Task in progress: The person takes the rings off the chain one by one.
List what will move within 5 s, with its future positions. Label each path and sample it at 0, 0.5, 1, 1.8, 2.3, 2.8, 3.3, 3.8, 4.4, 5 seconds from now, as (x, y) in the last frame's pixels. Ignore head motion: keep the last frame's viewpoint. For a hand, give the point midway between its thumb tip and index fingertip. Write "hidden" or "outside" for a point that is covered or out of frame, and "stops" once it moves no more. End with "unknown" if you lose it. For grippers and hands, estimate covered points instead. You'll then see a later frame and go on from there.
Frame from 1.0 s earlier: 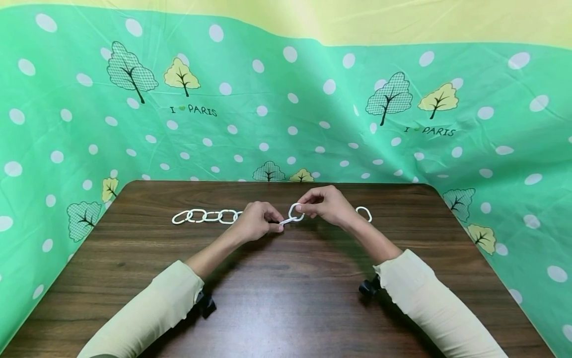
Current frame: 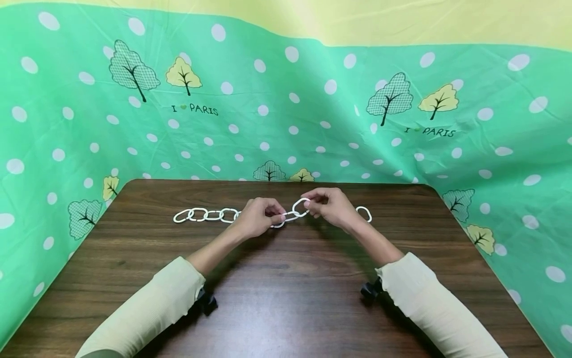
white oval plastic ring: (301, 207) (299, 207) (296, 206) (292, 208) (292, 207) (293, 207) (297, 200) (302, 201) (312, 203) (327, 207)
right hand: (312, 203) (313, 205) (311, 211) (304, 215) (304, 214) (305, 211) (309, 205) (315, 206) (325, 208) (341, 210)

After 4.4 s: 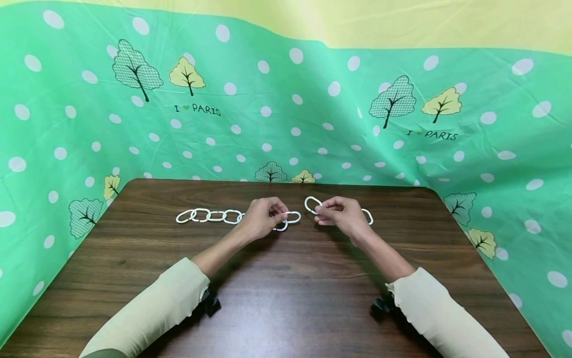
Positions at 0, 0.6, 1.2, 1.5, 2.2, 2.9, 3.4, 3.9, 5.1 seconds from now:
white oval plastic ring: (314, 205) (329, 208) (340, 211) (345, 212) (356, 213) (367, 214) (374, 212) stops
right hand: (327, 209) (343, 212) (354, 215) (359, 215) (370, 216) (382, 217) (390, 218) (395, 219) (395, 222)

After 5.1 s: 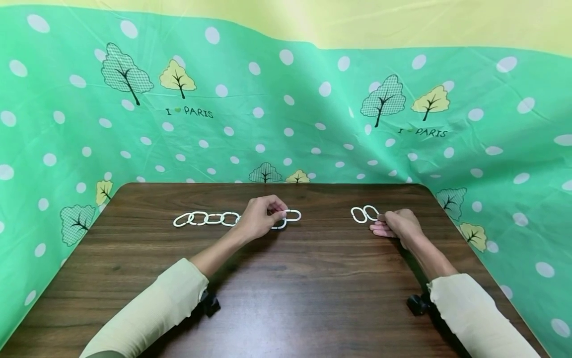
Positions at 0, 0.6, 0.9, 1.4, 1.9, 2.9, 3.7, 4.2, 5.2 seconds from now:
right hand: (389, 220) (388, 216) (387, 213) (386, 212) (377, 212) (339, 223) (314, 223) (306, 219) (305, 218)

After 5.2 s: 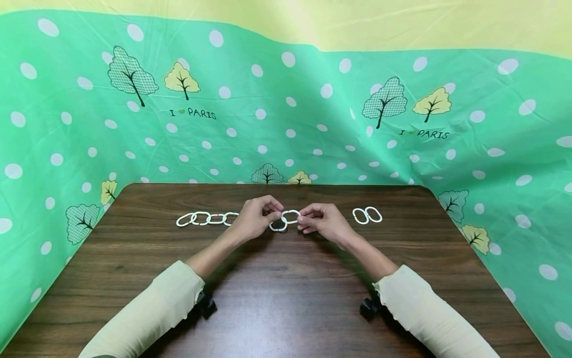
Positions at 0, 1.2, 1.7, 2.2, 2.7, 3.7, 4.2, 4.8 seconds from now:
left hand: (291, 213) (291, 222) (292, 225) (291, 222) (289, 216) (289, 209) stops

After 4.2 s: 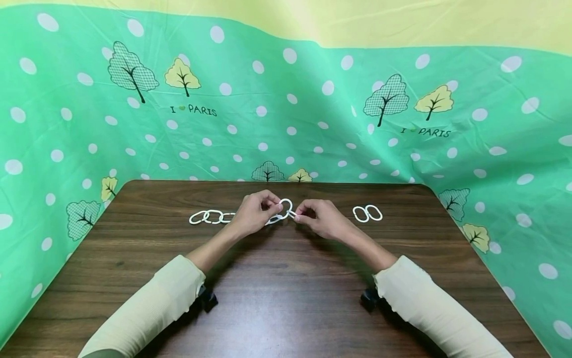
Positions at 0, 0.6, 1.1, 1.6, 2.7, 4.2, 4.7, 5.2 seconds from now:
white oval plastic ring: (294, 216) (297, 218) (299, 219) (305, 221) (325, 220) (343, 214) stops
right hand: (305, 220) (308, 221) (310, 220) (316, 216) (334, 214) (352, 208) stops

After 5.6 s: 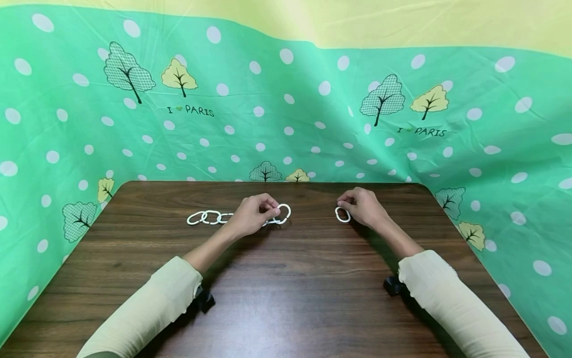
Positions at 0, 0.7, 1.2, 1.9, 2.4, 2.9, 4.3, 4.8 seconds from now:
right hand: (348, 205) (331, 205) (323, 209) (311, 208) (302, 211) (297, 217) stops

